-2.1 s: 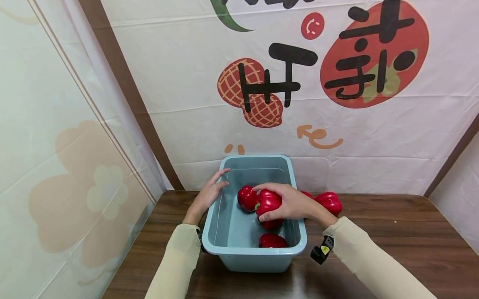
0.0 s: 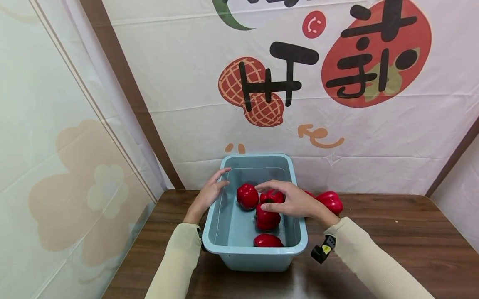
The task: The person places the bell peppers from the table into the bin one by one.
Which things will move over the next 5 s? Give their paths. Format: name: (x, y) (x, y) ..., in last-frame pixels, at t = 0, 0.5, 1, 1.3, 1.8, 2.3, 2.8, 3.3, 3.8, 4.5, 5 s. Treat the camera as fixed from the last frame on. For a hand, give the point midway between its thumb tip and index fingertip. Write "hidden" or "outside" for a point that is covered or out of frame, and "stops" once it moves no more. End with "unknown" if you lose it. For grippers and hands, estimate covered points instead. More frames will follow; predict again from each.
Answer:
right hand: (250, 198) (253, 191) (272, 176) (290, 168) (303, 172) (307, 180) (309, 186) (308, 190) (310, 190) (312, 196) (311, 197)

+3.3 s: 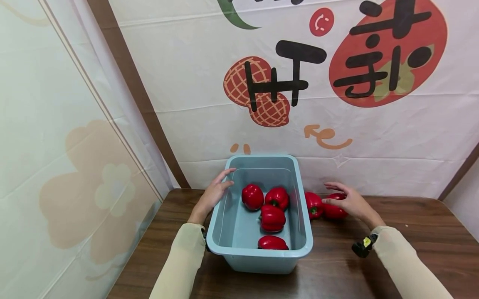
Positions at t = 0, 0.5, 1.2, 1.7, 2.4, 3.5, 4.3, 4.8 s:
right hand: (314, 192) (316, 191) (318, 197) (317, 198) (319, 197) (324, 195) (323, 191) (321, 188)

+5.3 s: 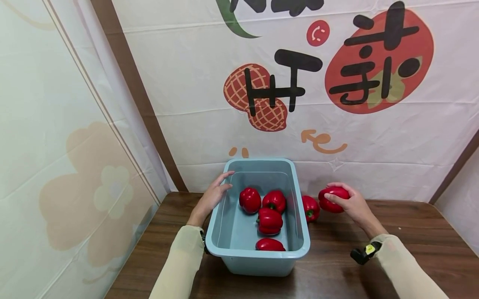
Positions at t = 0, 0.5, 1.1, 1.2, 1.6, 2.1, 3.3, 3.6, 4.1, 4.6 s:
red bell pepper: (334, 199) (335, 197) (334, 195) (334, 195) (332, 193) (330, 190) (325, 186) (323, 185) (320, 185) (317, 185)
right hand: (318, 189) (318, 187) (317, 185) (317, 185) (316, 183) (313, 181) (308, 177) (306, 177) (302, 177) (300, 177)

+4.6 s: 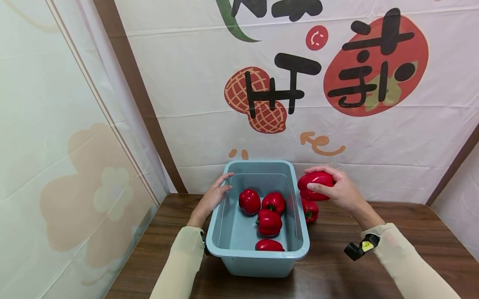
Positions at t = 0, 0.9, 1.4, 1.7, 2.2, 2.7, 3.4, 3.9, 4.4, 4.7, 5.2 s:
red bell pepper: (316, 186) (309, 188) (305, 189) (302, 191) (298, 192) (296, 193) (292, 196) (289, 196) (286, 198) (285, 198) (282, 201)
right hand: (299, 178) (292, 180) (287, 182) (284, 184) (280, 186) (278, 187) (273, 189) (270, 190) (268, 191) (266, 192) (262, 194)

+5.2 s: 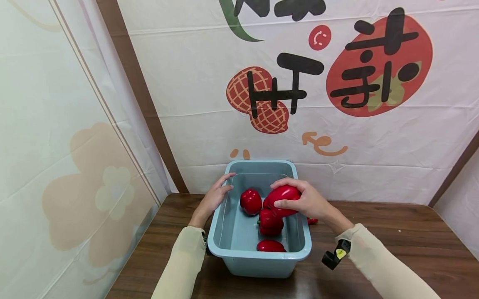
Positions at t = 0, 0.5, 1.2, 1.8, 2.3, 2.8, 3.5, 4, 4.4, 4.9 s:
red bell pepper: (284, 201) (280, 202) (279, 205) (277, 209) (275, 214) (277, 228) (279, 236) stops
right hand: (264, 195) (261, 196) (259, 201) (256, 205) (255, 209) (255, 208) (261, 200) (277, 185) (292, 177) (300, 177)

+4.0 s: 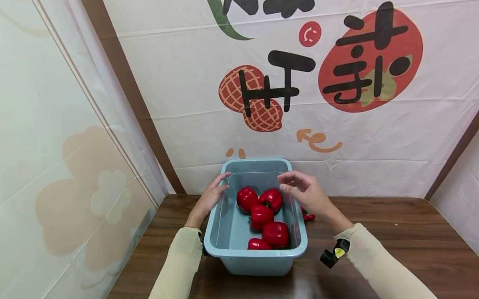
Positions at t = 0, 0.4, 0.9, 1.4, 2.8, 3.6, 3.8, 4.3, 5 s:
red bell pepper: (308, 215) (308, 215) (308, 215) (308, 215) (308, 215) (308, 215) (310, 206) stops
right hand: (271, 183) (286, 175) (295, 175) (298, 180) (292, 191) (294, 194) (293, 196) (292, 199) (293, 200)

